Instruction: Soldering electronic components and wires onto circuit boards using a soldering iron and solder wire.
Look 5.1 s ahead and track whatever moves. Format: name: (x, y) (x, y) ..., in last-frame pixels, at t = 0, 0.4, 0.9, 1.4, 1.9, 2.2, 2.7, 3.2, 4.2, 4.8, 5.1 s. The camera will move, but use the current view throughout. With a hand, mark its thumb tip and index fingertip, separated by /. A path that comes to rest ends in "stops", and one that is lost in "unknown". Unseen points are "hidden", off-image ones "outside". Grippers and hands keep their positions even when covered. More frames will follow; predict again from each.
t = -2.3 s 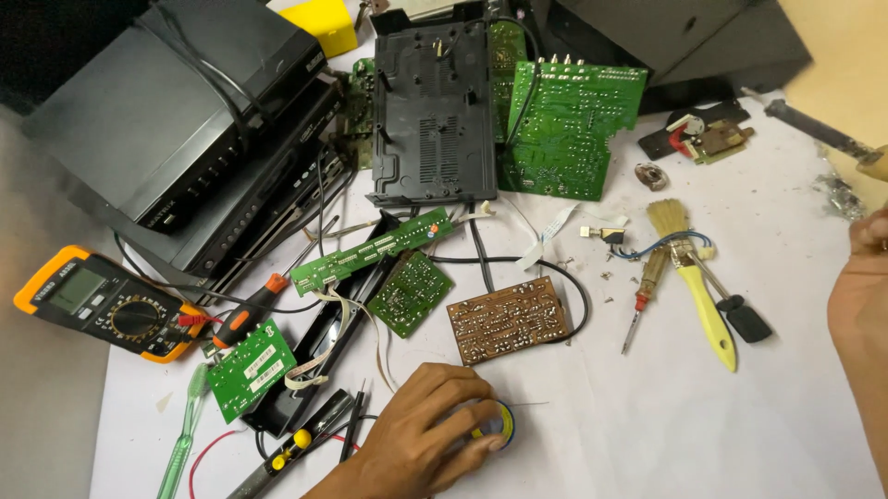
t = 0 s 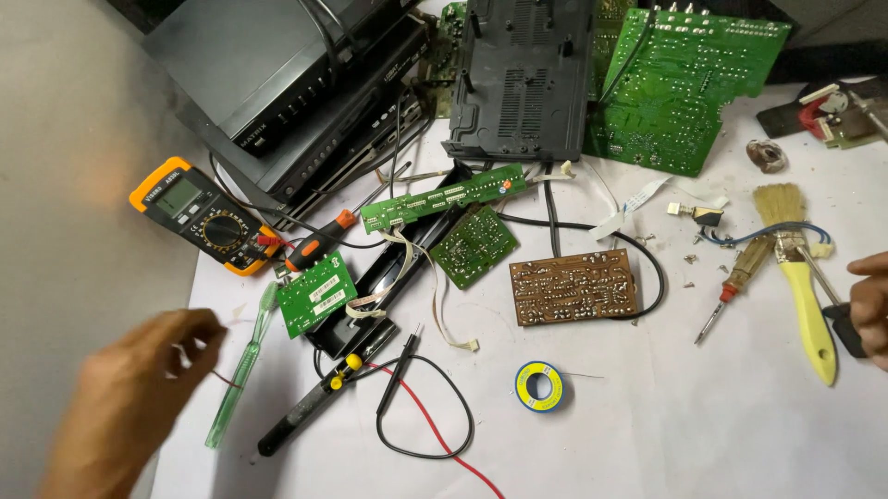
short red wire: (222, 377) (464, 335) (524, 357) (523, 351) (561, 412) (562, 412) (485, 313) (485, 320) (563, 337) stops
brown-backed circuit board: (573, 287) (573, 287) (573, 287) (573, 287) (573, 287) (573, 287) (581, 286) (584, 309) (591, 301) stops
left hand: (220, 344)/(217, 335) (425, 315)/(427, 297) (495, 329)/(495, 316) (530, 395)/(513, 362) (527, 437)/(553, 401) (530, 395)/(548, 388) (477, 323)/(481, 322) (474, 327)/(479, 322) (554, 344)/(563, 328) stops
right hand: (864, 266)/(876, 301) (638, 372)/(614, 335) (580, 371)/(578, 341) (578, 384)/(578, 380) (571, 421)/(567, 416) (581, 416)/(576, 418) (605, 303)/(603, 243) (633, 300)/(624, 297) (636, 307)/(636, 307) stops

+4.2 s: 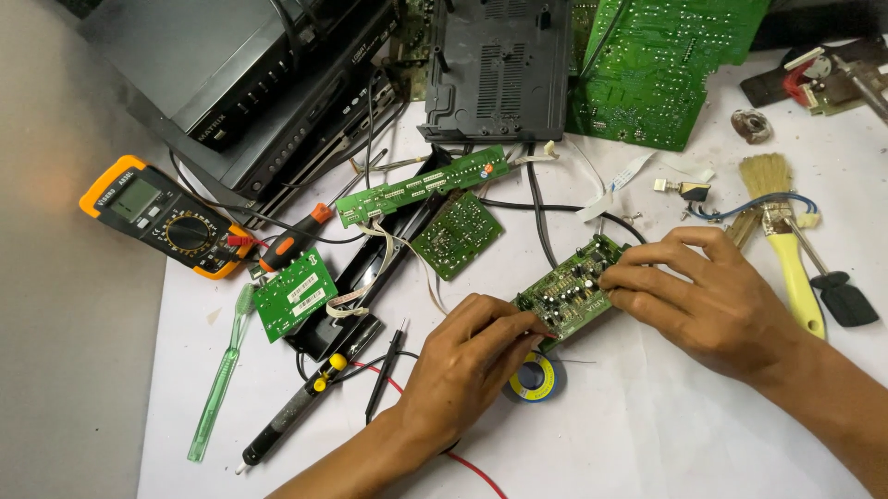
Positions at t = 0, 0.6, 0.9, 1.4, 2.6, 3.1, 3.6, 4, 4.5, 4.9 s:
soldering iron with yellow handle: (869, 94) (869, 94) (869, 94) (869, 94) (869, 94) (869, 94) (869, 94) outside (817, 242) (719, 300)
short red wire: (544, 331) (546, 328) (546, 329) (548, 331) (528, 292) (525, 285) (532, 287) stops
brown-backed circuit board: (572, 291) (573, 290) (574, 289) (574, 288) (561, 273) (561, 267) (577, 261) stops
left hand: (536, 338)/(544, 321) (538, 335)/(546, 320) (538, 336)/(547, 320) (539, 338)/(549, 322) (542, 322)/(539, 296) (535, 303)/(530, 275) (535, 310)/(532, 283) (540, 315)/(535, 288) (535, 305)/(532, 279) (537, 310)/(532, 279)
right hand: (618, 295)/(617, 295) (616, 294)/(617, 295) (617, 296)/(617, 295) (619, 296)/(615, 294) (598, 260)/(597, 249) (591, 254)/(589, 236) (755, 204)/(767, 144) outside (863, 264)/(880, 228) (766, 319)/(779, 285)

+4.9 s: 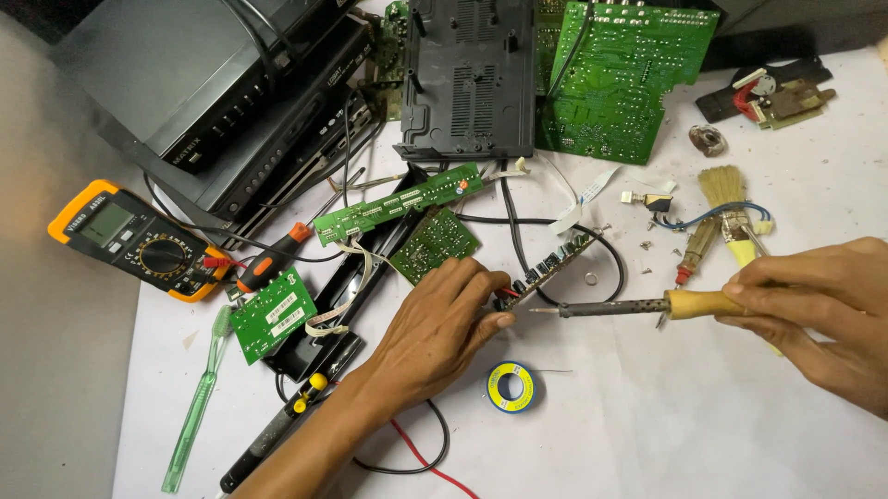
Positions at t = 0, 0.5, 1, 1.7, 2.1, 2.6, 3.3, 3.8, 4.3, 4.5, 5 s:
soldering iron with yellow handle: (677, 304) (664, 298) (663, 297) (655, 292) stops
right hand: (726, 320)/(735, 288) (713, 314)/(719, 284) (712, 313)/(718, 283) (707, 301)/(717, 271) (707, 290)/(719, 277) (721, 289)/(720, 277) (714, 286)/(717, 275) (727, 287)/(723, 278) stops

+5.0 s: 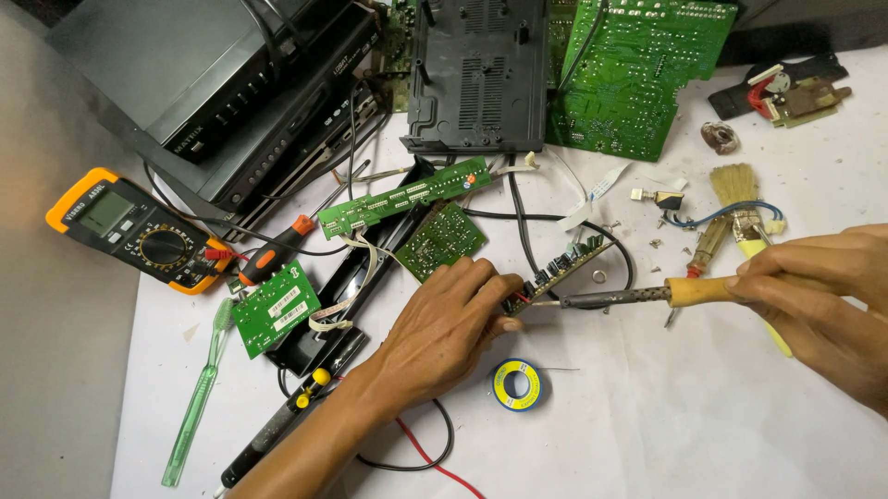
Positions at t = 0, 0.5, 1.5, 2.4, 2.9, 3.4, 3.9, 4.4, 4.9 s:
soldering iron with yellow handle: (677, 291) (674, 292) (671, 289) (676, 283) (734, 233) (738, 223) (723, 229) (710, 261) (694, 240)
short red wire: (520, 297) (519, 296) (516, 290) (513, 288) (501, 276) (480, 270) (474, 287) (484, 288) hidden
brown-backed circuit board: (559, 272) (559, 271) (554, 269) (554, 266) (542, 288) (537, 289) (542, 291) (552, 303) (554, 288)
left hand: (521, 323)/(517, 292) (521, 324)/(516, 293) (517, 312)/(512, 286) (514, 313)/(510, 290) (498, 293)/(497, 290) (496, 284)/(487, 286) (510, 317)/(481, 301) (502, 305)/(505, 299) (507, 304)/(496, 256)
right hand: (739, 289)/(738, 277) (737, 291)/(732, 277) (721, 289)/(732, 274) (726, 280)/(741, 269) (770, 246)/(788, 234) (769, 241)/(776, 231) (758, 246)/(775, 226) (751, 278)/(758, 255) (737, 265)/(752, 231)

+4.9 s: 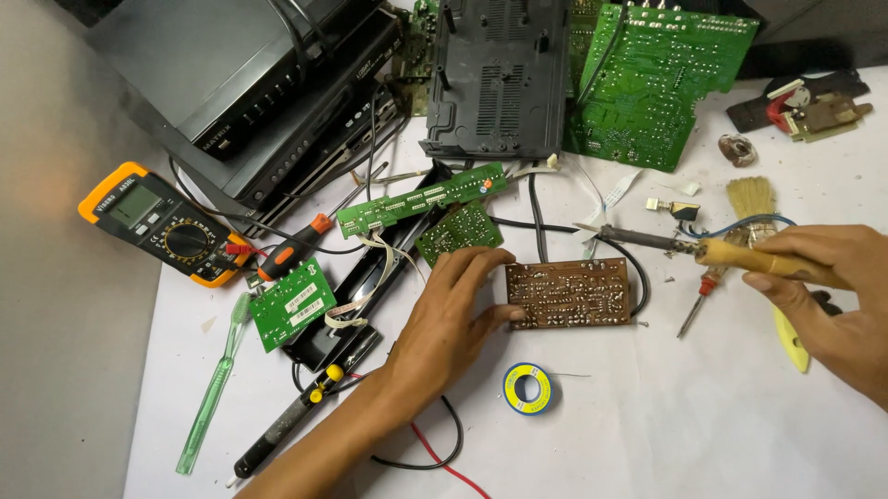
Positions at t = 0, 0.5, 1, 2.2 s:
soldering iron with yellow handle: (708, 251) (660, 284) (648, 284) (647, 280)
left hand: (520, 308)/(511, 260) (530, 342)/(503, 262) stops
right hand: (751, 278)/(767, 244) (709, 301)/(711, 278) (692, 297)/(696, 282) (691, 295)/(695, 279)

